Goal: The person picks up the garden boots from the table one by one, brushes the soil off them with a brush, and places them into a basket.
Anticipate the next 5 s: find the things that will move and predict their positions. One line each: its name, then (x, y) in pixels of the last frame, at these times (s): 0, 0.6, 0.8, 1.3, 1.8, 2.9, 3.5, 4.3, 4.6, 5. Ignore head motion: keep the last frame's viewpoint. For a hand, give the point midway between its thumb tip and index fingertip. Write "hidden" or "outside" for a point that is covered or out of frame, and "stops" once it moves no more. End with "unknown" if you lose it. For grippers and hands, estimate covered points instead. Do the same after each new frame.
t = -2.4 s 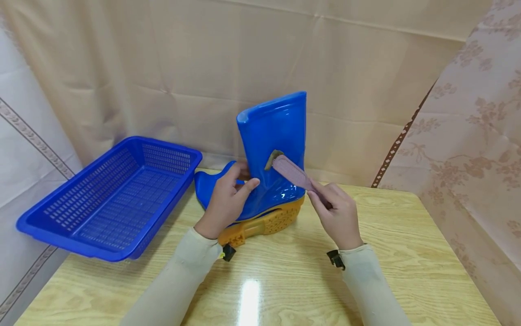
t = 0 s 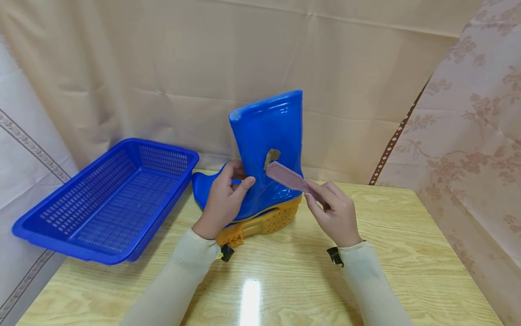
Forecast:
pink cleaning brush: (297, 183) (302, 181) (300, 182) (304, 178) (293, 183) (287, 177) (294, 176) (303, 174) (306, 176) (296, 171)
brown clump of soil: (273, 157) (273, 156) (273, 156) (275, 156) (274, 156) (274, 152) (275, 150) (281, 150) stops
right hand: (307, 190) (311, 189) (310, 189) (313, 187) (303, 190) (297, 185) (303, 184) (311, 182) (315, 185) (305, 181)

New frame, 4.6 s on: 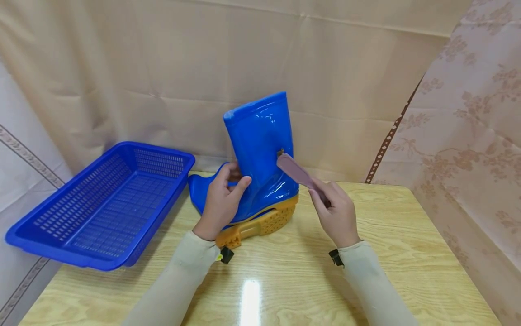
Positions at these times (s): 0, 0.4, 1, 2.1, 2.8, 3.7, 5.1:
blue rubber boot with yellow sole: (256, 164) (257, 164) (255, 165) (256, 164) (257, 164) (257, 164) (244, 141)
pink cleaning brush: (303, 177) (292, 172) (307, 176) (324, 169) (316, 171) (319, 170) (340, 195)
brown clump of soil: (280, 153) (278, 151) (286, 149) hidden hidden hidden (273, 188)
left hand: (248, 170) (248, 170) (247, 171) (247, 174) (247, 172) (248, 174) (228, 143)
right hand: (311, 186) (302, 181) (315, 184) (329, 180) (321, 188) (326, 185) (349, 206)

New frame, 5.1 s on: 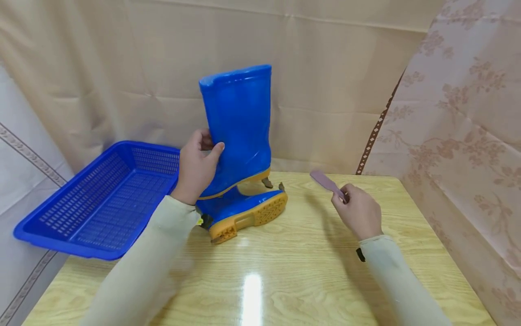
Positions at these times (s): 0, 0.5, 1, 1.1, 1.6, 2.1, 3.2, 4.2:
blue rubber boot with yellow sole: (236, 136) (232, 132) (203, 119) (194, 118) (147, 122) (130, 138) (112, 157) (114, 160)
pink cleaning brush: (329, 185) (331, 190) (330, 193) (330, 193) (331, 191) (331, 191) (330, 191) (311, 173)
left hand: (220, 139) (207, 127) (181, 114) (173, 114) (125, 122) (109, 140) (94, 154) (233, 159)
right hand: (338, 195) (337, 196) (337, 199) (336, 199) (337, 197) (338, 198) (336, 198) (319, 180)

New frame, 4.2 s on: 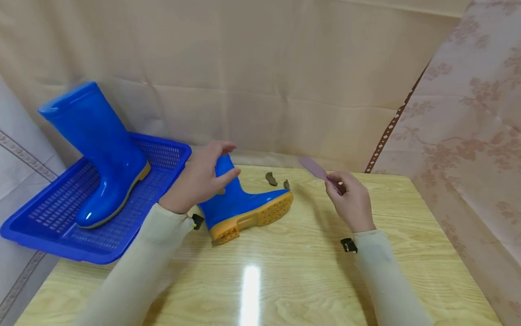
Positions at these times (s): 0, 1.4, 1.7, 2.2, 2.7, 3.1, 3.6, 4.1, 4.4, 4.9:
left hand: (236, 157) (241, 167) (215, 175) (201, 200) (201, 203) (201, 201) (202, 197) (211, 185) (209, 186) (212, 180)

